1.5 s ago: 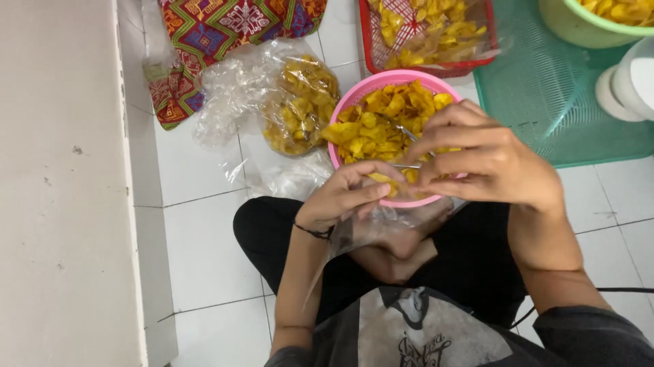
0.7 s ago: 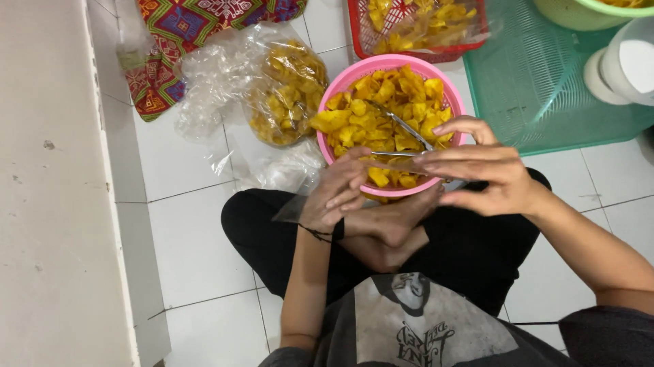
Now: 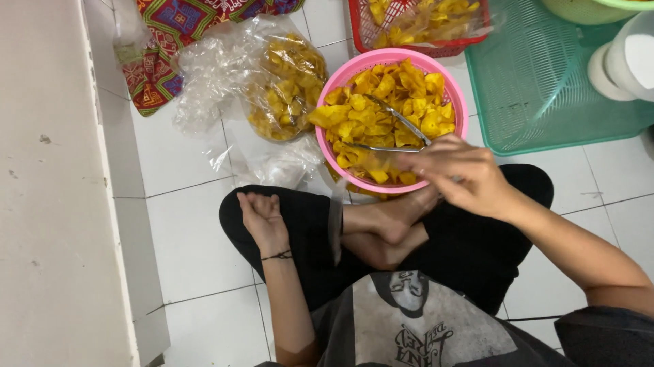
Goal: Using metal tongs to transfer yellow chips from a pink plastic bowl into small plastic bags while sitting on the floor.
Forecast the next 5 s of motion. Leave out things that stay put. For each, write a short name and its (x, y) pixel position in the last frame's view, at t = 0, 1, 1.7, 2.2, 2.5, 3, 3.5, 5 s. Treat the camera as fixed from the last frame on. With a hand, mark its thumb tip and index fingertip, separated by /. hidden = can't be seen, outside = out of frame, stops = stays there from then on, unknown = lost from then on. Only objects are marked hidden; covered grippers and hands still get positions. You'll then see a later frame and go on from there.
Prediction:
metal tongs: (402, 136) (402, 136) (402, 136) (402, 136) (402, 136) (402, 136) (402, 136) (360, 101)
small clear plastic bag: (349, 194) (373, 137) (342, 140) (362, 150) (358, 147) (359, 144) (359, 153) (273, 175)
left hand: (247, 190)/(252, 198) (324, 113)/(310, 81) (332, 139)/(327, 96) (347, 152)/(325, 106) (348, 156)/(319, 107) (355, 151)/(319, 107) (352, 144)/(311, 116) (249, 166)/(228, 152)
right hand: (421, 171)/(404, 163) (425, 171)/(407, 152) (416, 187)/(388, 167) (411, 197)/(387, 180) (414, 193)/(388, 177) (407, 193)/(387, 175) (396, 208)/(380, 181) (386, 108)/(374, 88)

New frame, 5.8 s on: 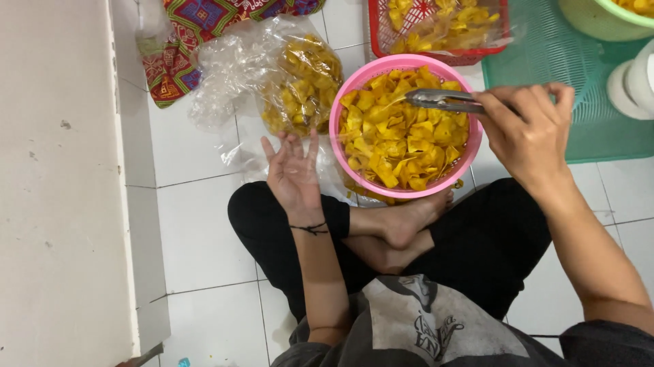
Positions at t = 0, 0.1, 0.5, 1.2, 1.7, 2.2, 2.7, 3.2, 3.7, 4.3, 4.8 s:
metal tongs: (460, 101) (469, 108) (504, 117) (492, 128) (472, 138) (442, 148) (455, 147) (436, 155) (445, 146) (433, 152) (432, 145)
small clear plastic bag: (296, 158) (312, 154) (334, 139) (338, 133) (338, 130) (349, 136) (349, 136) (356, 134) (395, 142) (388, 148) (372, 141)
large yellow chip: (396, 100) (403, 101) (412, 105) (411, 130) (388, 139) (373, 142) (370, 143) (366, 143) (372, 125) (358, 134) (346, 130)
left hand: (284, 149)/(262, 135) (297, 144)/(271, 130) (317, 133)/(280, 124) (323, 125)/(288, 109) (339, 125)/(294, 108) (355, 133)/(311, 107) (345, 135)/(316, 111) (365, 133)/(331, 96) (379, 143)/(380, 141) (373, 135)/(345, 104) (338, 131)/(319, 108)
right hand: (478, 106)/(477, 90) (487, 114)/(489, 101) (519, 136)/(536, 113) (509, 147)/(506, 123) (482, 155)/(477, 131) (452, 165)/(448, 140) (487, 143)/(472, 145) (462, 155)/(455, 152) (468, 146)/(462, 143) (457, 154)/(447, 149) (452, 157)/(452, 136)

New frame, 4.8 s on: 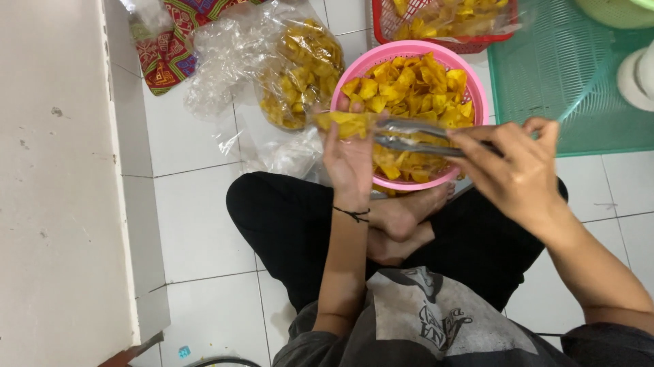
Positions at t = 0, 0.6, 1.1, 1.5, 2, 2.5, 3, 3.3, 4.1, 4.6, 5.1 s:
metal tongs: (431, 139) (442, 135) (453, 126) (437, 129) (532, 126) (466, 150) (433, 156) (436, 152) (426, 142) (473, 103) (416, 105)
small clear plastic bag: (370, 135) (328, 140) (329, 141) (328, 140) (333, 135) (366, 138) (376, 143) (373, 138) (380, 140) (346, 125) (342, 129)
large yellow chip: (343, 123) (286, 134) (285, 134) (287, 135) (295, 132) (329, 125) (338, 127) (335, 122) (345, 123) (304, 126) (301, 129)
yellow chip: hidden hidden hidden hidden (432, 115) (382, 150) (362, 147) (364, 139) (352, 132) hidden hidden
left hand: (335, 124)/(315, 100) (279, 134)/(263, 119) (276, 135)/(260, 120) (278, 135)/(260, 120) (285, 133)/(293, 114) (313, 124)/(314, 103) (318, 127)/(324, 104) (311, 126)/(320, 101) (325, 125)/(339, 101) (281, 132)/(298, 109) (278, 130)/(284, 121)
right hand: (452, 151)/(451, 129) (467, 143)/(456, 124) (473, 130)/(463, 114) (457, 136)/(449, 119) (548, 140)/(557, 117) (489, 155)/(488, 143) (450, 161)/(450, 149) (453, 160)/(455, 147) (441, 155)/(442, 140) (486, 115)/(492, 92) (436, 103)/(425, 94)

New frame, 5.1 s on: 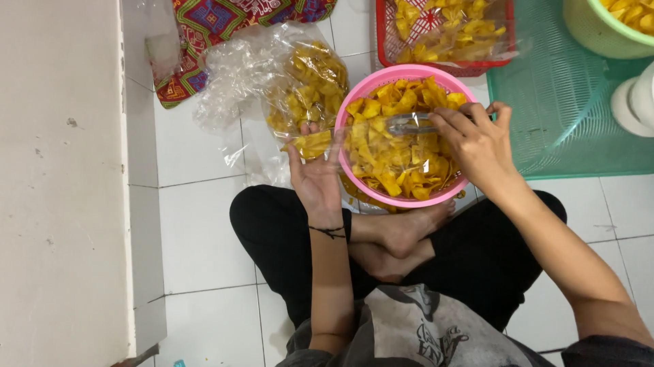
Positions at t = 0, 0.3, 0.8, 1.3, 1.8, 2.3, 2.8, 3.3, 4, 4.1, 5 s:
metal tongs: (422, 122) (423, 121) (516, 120) (521, 150) (478, 158) (443, 157) (449, 155) (441, 156) (454, 147) (472, 140) (427, 139)
small clear plastic bag: (349, 144) (350, 143) (358, 143) (365, 143) (378, 144) (397, 150) (395, 150) (397, 149) (386, 140) (376, 140) (363, 144)
large yellow chip: (310, 143) (312, 142) (317, 143) (323, 142) (339, 138) (363, 137) (357, 137) (364, 133) (348, 136) (339, 136) (318, 143)
small yellow chip: hidden hidden (445, 104) (444, 140) (407, 157) (375, 155) (377, 154) (372, 152) (357, 146) (346, 147) (322, 154)
left hand: (288, 143)/(294, 134) (289, 142)/(293, 128) (294, 148)/(302, 130) (301, 149)/(308, 129) (314, 142)/(316, 123) (347, 139)/(341, 125) (338, 139)/(339, 116) (359, 139)/(349, 116) (348, 140)/(328, 116) (332, 137)/(322, 121) (306, 141)/(297, 131)
right hand: (442, 122)/(431, 112) (439, 118)/(430, 113) (536, 125)/(540, 115) (564, 150)/(543, 140) (505, 153)/(490, 151) (467, 156)/(457, 153) (474, 151)/(463, 147) (464, 154)/(456, 149) (473, 155)/(476, 140) (489, 147)/(497, 131) (445, 142)/(435, 138)

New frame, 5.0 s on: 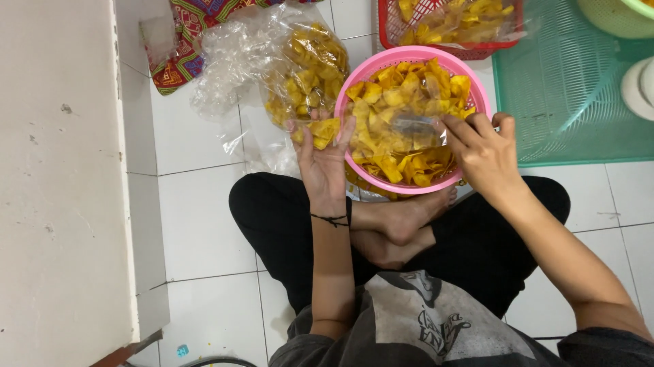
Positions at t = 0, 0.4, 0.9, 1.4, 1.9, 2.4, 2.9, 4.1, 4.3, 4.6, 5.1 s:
metal tongs: (429, 125) (472, 109) (525, 127) (498, 129) (514, 128) (485, 131) (496, 132) (504, 87) (487, 85) (453, 91) (466, 94)
small clear plastic bag: (363, 131) (364, 126) (371, 126) (370, 128) (370, 127) (379, 135) (374, 129) (372, 106) (365, 102) (364, 104) (365, 108)
large yellow chip: (317, 129) (316, 126) (322, 126) (324, 127) (323, 124) (336, 125) (328, 125) hidden hidden hidden hidden
small yellow chip: (321, 142) (320, 139) (322, 138) (327, 138) (325, 137) (338, 137) (328, 138) hidden hidden hidden hidden
small yellow chip: hidden (414, 94) (443, 115) (422, 120) (435, 121) (408, 125) (419, 129) (349, 111) (337, 112) stops
left hand: (304, 128)/(295, 118) (304, 127)/(295, 121) (308, 126)/(299, 117) (313, 124)/(303, 111) (310, 124)/(296, 108) (325, 123)/(312, 108) (315, 124)/(302, 108) (309, 124)/(300, 103) (300, 126)/(294, 107) (300, 127)/(296, 109) (299, 127)/(309, 110)
right hand: (447, 128)/(437, 124) (488, 111)/(491, 100) (564, 119)/(554, 121) (532, 118)/(520, 121) (552, 117)/(541, 118) (514, 125)/(510, 123) (530, 124)/(518, 123) (519, 92)/(533, 78) (510, 84)/(508, 73) (472, 105)/(467, 77) (486, 97)/(486, 85)

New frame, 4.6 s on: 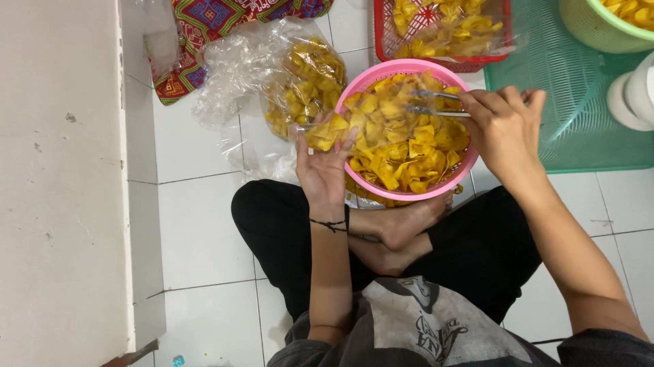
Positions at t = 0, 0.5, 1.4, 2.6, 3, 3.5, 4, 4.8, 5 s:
metal tongs: (450, 104) (462, 107) (527, 131) (456, 151) (449, 156) (491, 130) (501, 129) (511, 132) (516, 125)
small clear plastic bag: (364, 115) (365, 119) (378, 127) (391, 139) (397, 143) (375, 130) (368, 120) (376, 123) (376, 123)
yellow chip: hidden (409, 101) (446, 116) (379, 149) (380, 153) (354, 136) (334, 129) (344, 128) (343, 128)
left hand: (301, 137)/(298, 119) (300, 137)/(310, 120) (310, 140)/(311, 119) (323, 133)/(334, 110) (336, 136)/(335, 109) (315, 137)/(323, 117) (299, 136)/(295, 114) (309, 135)/(307, 113) (309, 137)/(306, 113)
right hand: (468, 118)/(463, 91) (481, 110)/(481, 99) (574, 119)/(560, 135) (481, 148)/(475, 143) (466, 164)/(467, 144) (507, 145)/(520, 122) (518, 144)/(519, 117) (533, 139)/(529, 122) (534, 135)/(538, 117)

